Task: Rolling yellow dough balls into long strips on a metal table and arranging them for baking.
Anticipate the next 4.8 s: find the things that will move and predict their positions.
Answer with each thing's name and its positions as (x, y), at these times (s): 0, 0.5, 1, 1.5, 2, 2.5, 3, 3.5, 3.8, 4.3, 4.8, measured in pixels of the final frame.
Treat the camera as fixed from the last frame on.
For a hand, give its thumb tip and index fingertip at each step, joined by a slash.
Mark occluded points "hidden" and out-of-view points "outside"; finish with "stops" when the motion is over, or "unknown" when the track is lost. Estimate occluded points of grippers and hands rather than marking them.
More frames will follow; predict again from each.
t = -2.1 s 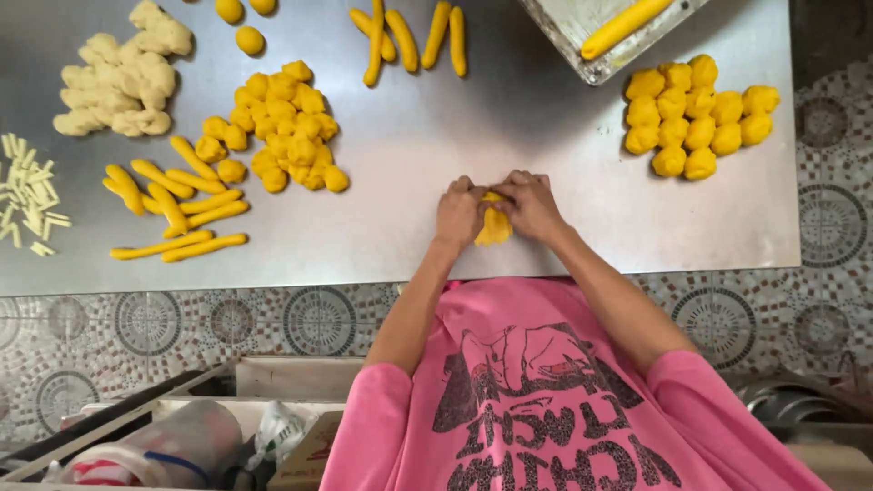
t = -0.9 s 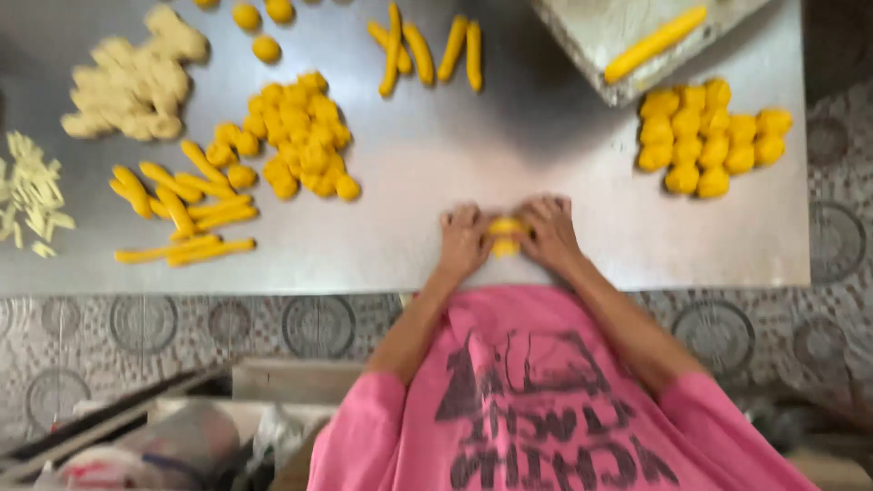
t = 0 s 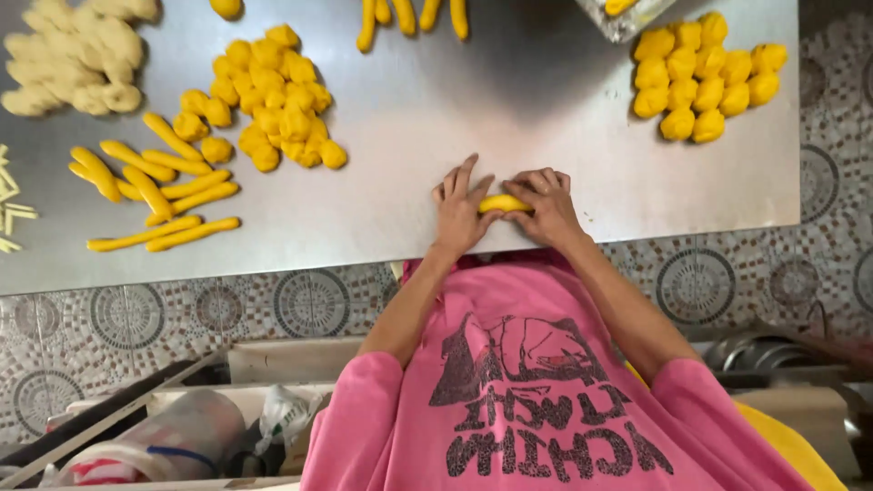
yellow dough piece: (503, 205) (498, 171) (498, 199) (501, 158) (501, 195) (509, 187) (518, 179) (501, 160) (515, 178) (598, 99) outside
left hand: (505, 218)/(495, 188) (409, 248)/(401, 221) (509, 253)/(489, 205) (517, 171)/(488, 132) (487, 207)/(483, 183) (496, 188)/(489, 145) (547, 249)/(468, 184) (507, 190)/(490, 138) (505, 208)/(485, 167) (568, 120)/(570, 90) outside
right hand: (502, 225)/(506, 193) (461, 180)/(479, 132) (473, 259)/(489, 213) (512, 181)/(506, 126) (524, 199)/(517, 172) (507, 201)/(491, 146) (539, 211)/(556, 149) (504, 190)/(493, 131) (542, 204)/(531, 152) (639, 84)/(627, 71) outside

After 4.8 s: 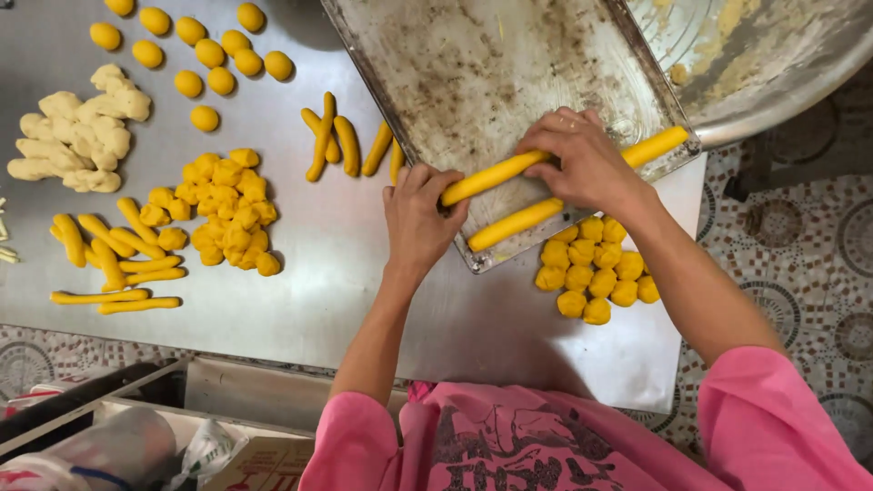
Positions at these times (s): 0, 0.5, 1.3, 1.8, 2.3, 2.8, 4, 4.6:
yellow dough piece: (494, 176) (496, 176) (609, 100) (609, 106) (609, 106) (609, 106) hidden hidden
yellow dough piece: (661, 263) (661, 263) (661, 263) (661, 263) (661, 263) (588, 293) hidden (432, 320)
left hand: (463, 200)/(458, 178) (468, 198)/(466, 175) (577, 126)/(573, 104) (617, 175)/(613, 142) (593, 214)/(585, 160) (417, 376)/(421, 348) (417, 339)/(430, 308) (415, 346)/(427, 332)
right hand: (522, 175)/(520, 154) (531, 178)/(523, 133) (654, 89)/(641, 70) (673, 151)/(672, 111) (737, 191)/(747, 163) (570, 295)/(587, 276) (430, 349)/(434, 310) (418, 362)/(432, 338)

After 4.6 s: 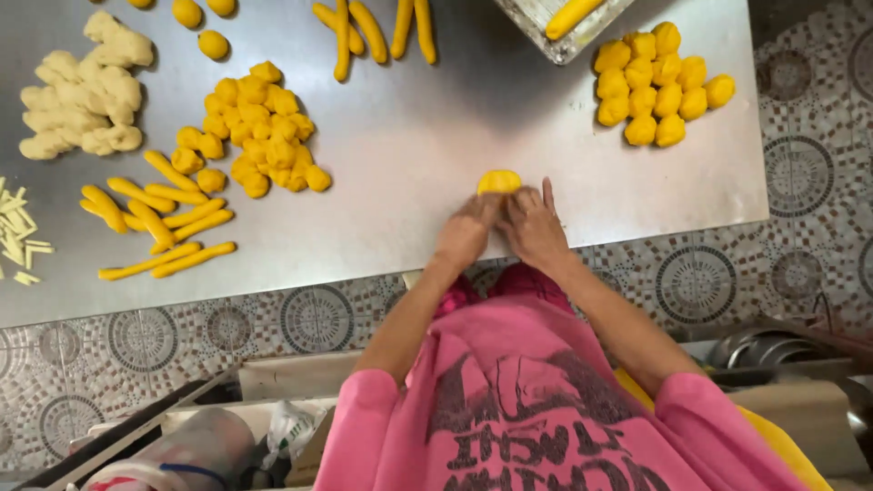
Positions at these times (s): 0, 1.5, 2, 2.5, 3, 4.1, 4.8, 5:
yellow dough piece: (499, 184) (499, 197) (496, 206) (493, 223) (491, 152) (504, 205) outside outside
left hand: (486, 223)/(495, 203) (496, 198)/(492, 177) (495, 213)/(488, 190) (486, 241)/(481, 216) (395, 242)/(389, 226) (482, 219)/(477, 197) outside outside
right hand: (494, 232)/(503, 206) (497, 202)/(504, 179) (497, 217)/(503, 195) (490, 251)/(493, 219) (449, 144)/(477, 104) (527, 216)/(521, 187) outside outside

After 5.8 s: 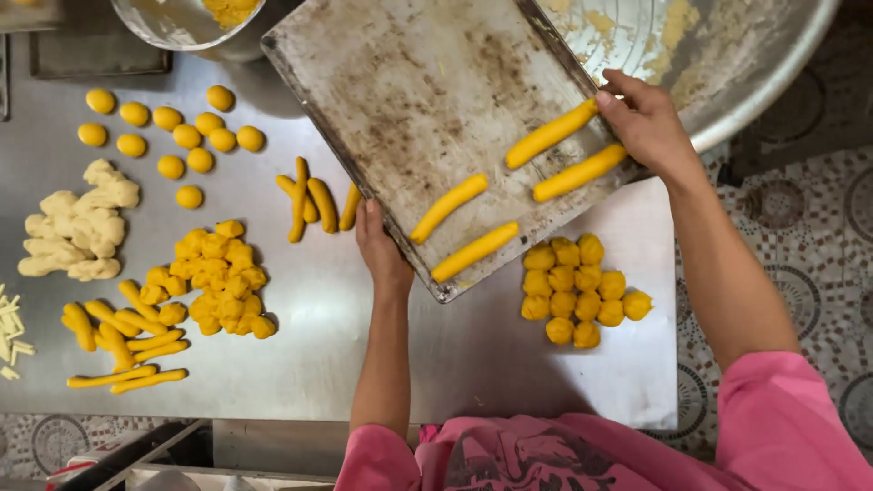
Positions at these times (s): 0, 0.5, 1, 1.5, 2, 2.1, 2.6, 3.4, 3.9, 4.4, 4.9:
yellow dough piece: (637, 306) (637, 306) (637, 306) (637, 306) (458, 362) (458, 362) (460, 359) (461, 368) (456, 364) (451, 370) (446, 376)
metal baking tray: (450, 123) (458, 248) stops
left hand: (371, 203)/(366, 196) (440, 242)/(417, 213) (428, 242)/(420, 221) (376, 288)/(370, 276) (431, 391)/(439, 373) (434, 388)/(445, 359) (435, 369)/(450, 343) (442, 390)/(453, 370) (438, 392)/(445, 380) (444, 428)/(453, 406) (426, 379)/(433, 371)
right hand: (603, 98)/(605, 77) (488, 200)/(478, 166) (497, 202)/(488, 177) (670, 282)/(678, 260) (453, 370)/(466, 357) (456, 371)/(470, 352) (461, 390)/(465, 351) (463, 404)/(470, 375) (453, 400)/(460, 377) (413, 350)/(426, 319) (442, 357)/(448, 326)

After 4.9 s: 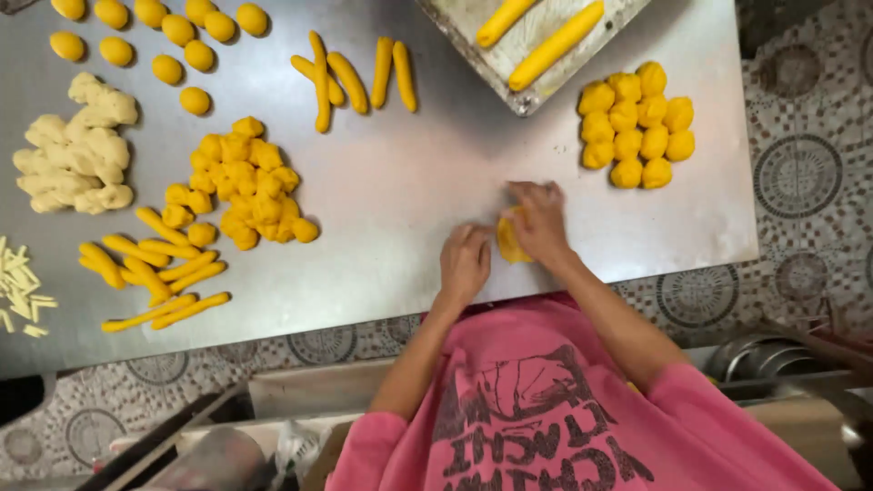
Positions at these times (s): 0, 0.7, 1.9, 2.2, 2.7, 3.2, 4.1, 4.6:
yellow dough piece: (511, 235) (519, 230) (508, 278) (514, 217) (518, 245) (518, 233) outside outside
left hand: (489, 244)/(495, 234) (516, 225)/(512, 207) (494, 300)/(493, 268) (421, 316)/(410, 288) (535, 300)/(512, 251) (518, 262)/(502, 223) outside (401, 14)/outside
right hand: (505, 216)/(506, 182) (516, 230)/(522, 208) (503, 313)/(514, 272) (474, 225)/(494, 182) (505, 298)/(514, 248) (522, 272)/(534, 218) outside outside

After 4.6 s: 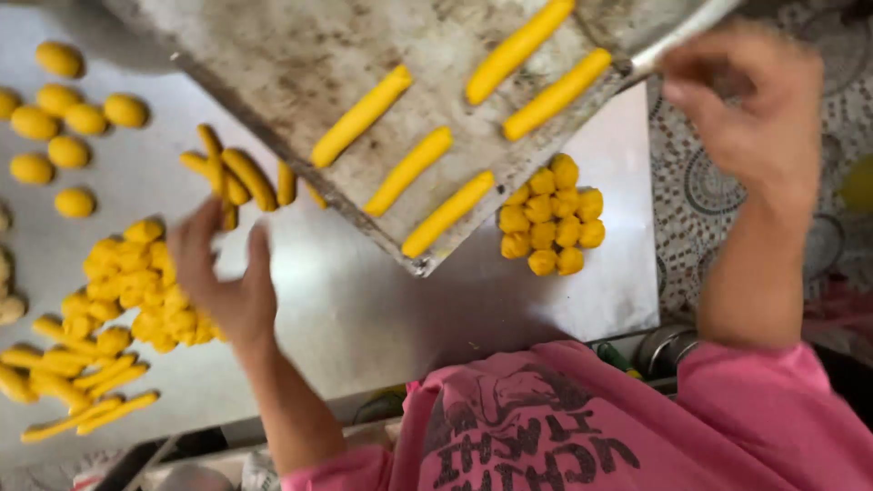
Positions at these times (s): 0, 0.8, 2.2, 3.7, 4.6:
yellow dough piece: (589, 205) (425, 333) (432, 337) (435, 358) (422, 365)
left hand: (282, 228)/(245, 207) (412, 367)/(404, 335) (416, 358)/(417, 339) (427, 369)/(425, 346) (420, 423)/(392, 384)
right hand: (632, 101)/(638, 80) (436, 353)/(428, 332) (442, 353)/(440, 332) (430, 382)/(432, 364) (398, 409)/(406, 366)

